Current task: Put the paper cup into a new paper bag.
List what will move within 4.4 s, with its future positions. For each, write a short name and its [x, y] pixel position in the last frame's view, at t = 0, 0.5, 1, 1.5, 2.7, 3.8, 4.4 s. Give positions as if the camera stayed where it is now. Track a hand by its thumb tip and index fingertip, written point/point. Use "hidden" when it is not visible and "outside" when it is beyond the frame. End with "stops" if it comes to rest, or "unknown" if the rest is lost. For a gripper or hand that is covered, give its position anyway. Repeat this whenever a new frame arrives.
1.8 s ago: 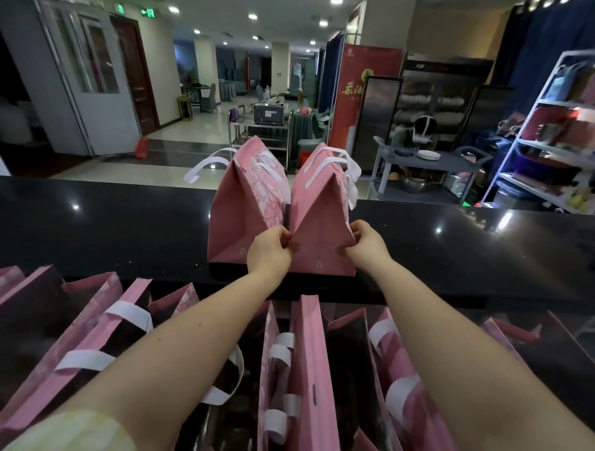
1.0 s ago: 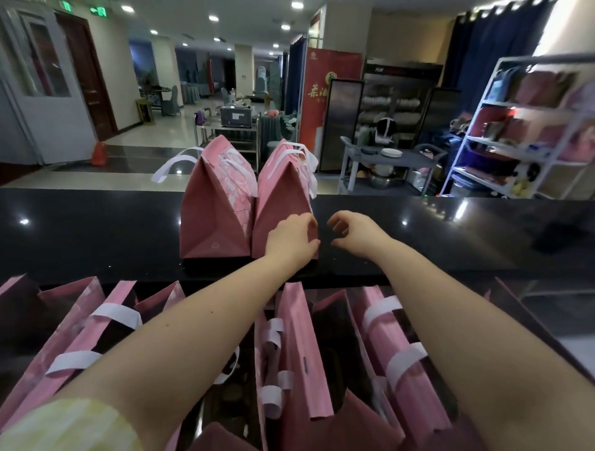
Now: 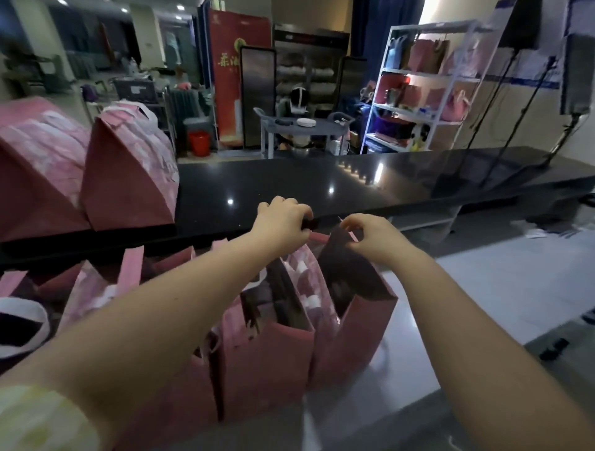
open pink bag with cat print: [344, 312] [329, 313] [349, 298] [354, 302] [572, 372] outside outside
left hand: [310, 228]/[310, 215] [344, 290]/[339, 277] [371, 281]/[362, 278] [332, 273]/[327, 240] [522, 301]/[533, 304] outside outside
right hand: [345, 243]/[339, 227] [364, 295]/[363, 285] [423, 280]/[408, 282] [422, 310]/[428, 297] outside outside outside

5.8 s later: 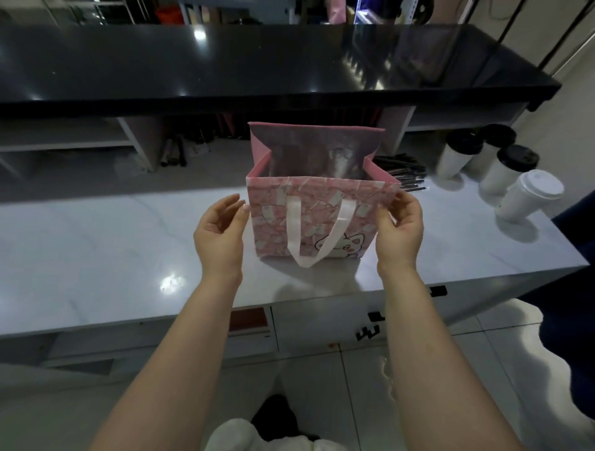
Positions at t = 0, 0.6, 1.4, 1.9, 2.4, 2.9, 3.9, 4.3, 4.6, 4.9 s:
open pink bag with cat print: [318, 203] [316, 203] [316, 203] [316, 203] [316, 203] [316, 203] [316, 203] [322, 209] [316, 218] [319, 215]
paper cup with white lid: [528, 196] [528, 196] [528, 196] [528, 196] [518, 192] [480, 162] [342, 72] [320, 79] [311, 160] [323, 206]
left hand: [246, 207]/[239, 197] [468, 287]/[458, 256] [507, 267]/[507, 250] [481, 204]/[479, 186] [495, 179]/[486, 165] [464, 147]/[456, 129] [296, 143]/[298, 130] [288, 176]/[285, 127] [292, 197]/[281, 121] [297, 228]/[292, 132]
right hand: [379, 202]/[390, 192] [495, 315]/[496, 284] [542, 290]/[547, 267] [504, 207]/[514, 189] [518, 190]/[532, 163] [482, 177]/[483, 139] [331, 93]/[336, 25] [314, 87]/[313, 17] [302, 168]/[290, 121] [322, 206]/[307, 171]

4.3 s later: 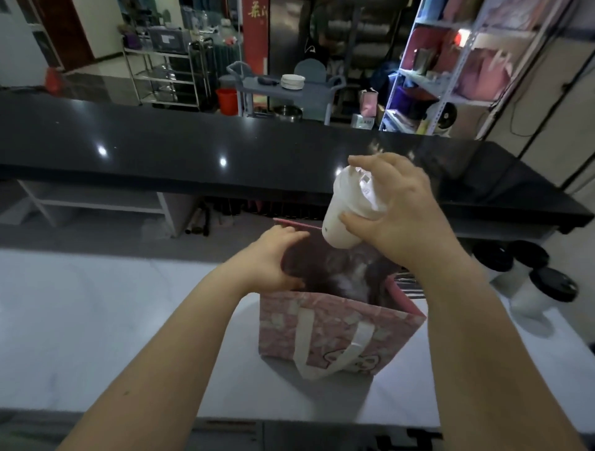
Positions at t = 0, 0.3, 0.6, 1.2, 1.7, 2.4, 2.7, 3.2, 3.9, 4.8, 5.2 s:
open pink bag with cat print: [337, 312] [329, 320] [333, 318] [334, 319] [329, 324] [317, 315] stops
paper cup with white lid: [351, 208] [332, 277] [338, 315] [297, 308] [312, 315] stops
paper cup with black lid: [542, 291] [542, 291] [542, 291] [542, 291] [542, 291] [542, 291] [542, 291] [542, 291] [535, 284] [471, 257] [432, 230]
left hand: [306, 285]/[310, 232] [307, 309]/[307, 227] [307, 348]/[316, 243] [303, 348]/[307, 243] [305, 354]/[299, 251] [334, 291]/[333, 255] [453, 304]/[458, 275] [526, 332]/[520, 312] [505, 288]/[494, 272] [467, 256]/[465, 223] [397, 258]/[398, 219]
right hand: [344, 215]/[351, 158] [322, 285]/[315, 236] [337, 318]/[326, 275] [298, 326]/[290, 276] [285, 347]/[279, 292] [351, 290]/[343, 253] [476, 307]/[472, 282] [561, 335]/[557, 313] [540, 295]/[561, 267] [485, 274]/[486, 241] [436, 254]/[443, 213]

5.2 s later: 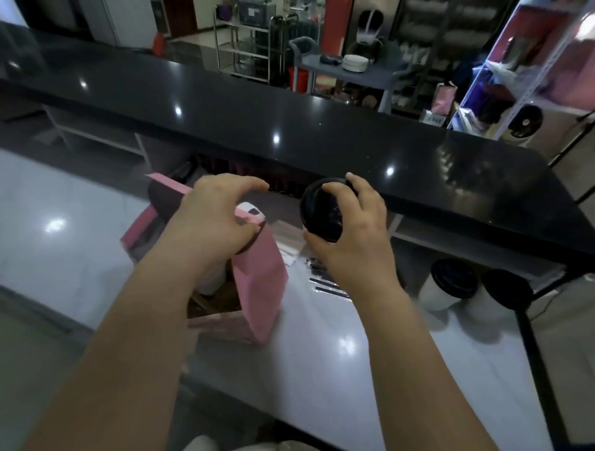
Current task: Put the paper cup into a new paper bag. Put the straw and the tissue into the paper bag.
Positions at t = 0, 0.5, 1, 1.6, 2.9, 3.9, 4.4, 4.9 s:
open pink bag with cat print: [228, 274] [228, 274] [199, 272] [203, 272] [211, 268] [213, 261] stops
paper cup with black lid: [324, 210] [246, 159] [215, 233] [242, 286] [250, 287] stops
left hand: [253, 223]/[267, 182] [185, 240]/[203, 215] [191, 272]/[231, 201] [179, 296]/[220, 210] [214, 258]/[229, 193] [354, 243]/[361, 224] [390, 245]/[390, 232] [354, 270]/[355, 252]
right hand: [308, 233]/[325, 188] [225, 177]/[249, 130] [186, 244]/[213, 198] [233, 287]/[244, 249] [221, 277]/[249, 243] [380, 262]/[387, 242] [423, 264]/[420, 247] [383, 275]/[378, 259]

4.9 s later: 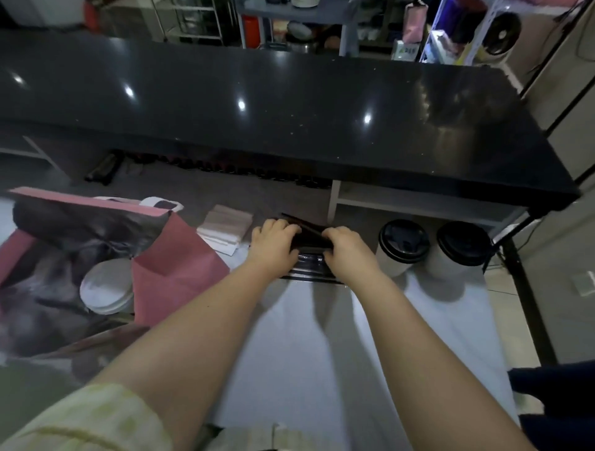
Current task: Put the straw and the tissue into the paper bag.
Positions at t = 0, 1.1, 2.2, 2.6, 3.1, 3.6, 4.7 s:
open pink bag with cat print: [107, 279] [107, 279] [107, 279] [104, 292] [121, 297] stops
pair of wrapped black straws: [305, 225] [320, 203] [2, 170] [92, 225] hidden hidden hidden
left hand: [296, 250]/[298, 228] [287, 209]/[290, 178] [22, 244]/[30, 228] [23, 281]/[30, 188] [30, 237]/[41, 187] [138, 240]/[158, 208] [233, 253]/[241, 221]
right hand: [327, 251]/[321, 233] [331, 221]/[331, 220] [3, 199]/outside [103, 240]/[92, 244] [95, 245]/[84, 222] [196, 232]/[191, 207] [264, 238]/[254, 222]

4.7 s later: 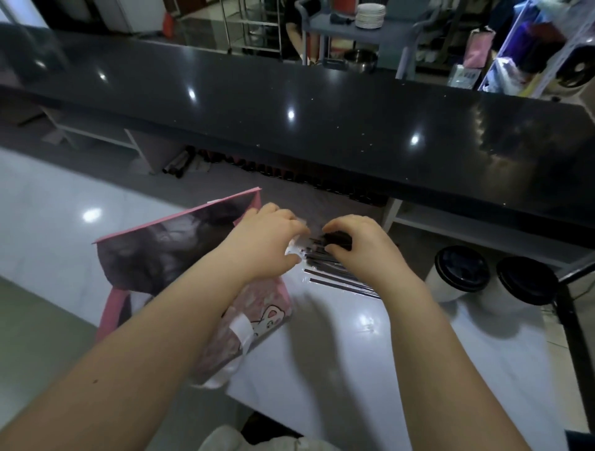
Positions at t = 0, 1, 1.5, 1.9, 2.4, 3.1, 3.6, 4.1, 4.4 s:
open pink bag with cat print: [195, 288] [217, 288] [188, 240] [155, 235] stops
white tissue: [280, 228] [280, 228] [280, 228] [280, 228] [280, 228] [280, 228] [273, 219] [276, 217] [276, 215]
left hand: [302, 254]/[311, 227] [168, 368]/[135, 299] [129, 270]/[120, 257] [81, 264]/[73, 245] [257, 205]/[255, 180] [277, 256]/[278, 237] [278, 251]/[277, 232] [275, 252]/[273, 232] [274, 250]/[272, 228]
right hand: [331, 245]/[322, 229] [271, 315]/[257, 262] [215, 285]/[225, 250] [194, 276]/[214, 233] [285, 206]/[285, 175] [295, 228]/[295, 218] [291, 228]/[293, 222] [294, 218]/[297, 217] [290, 224]/[294, 210]

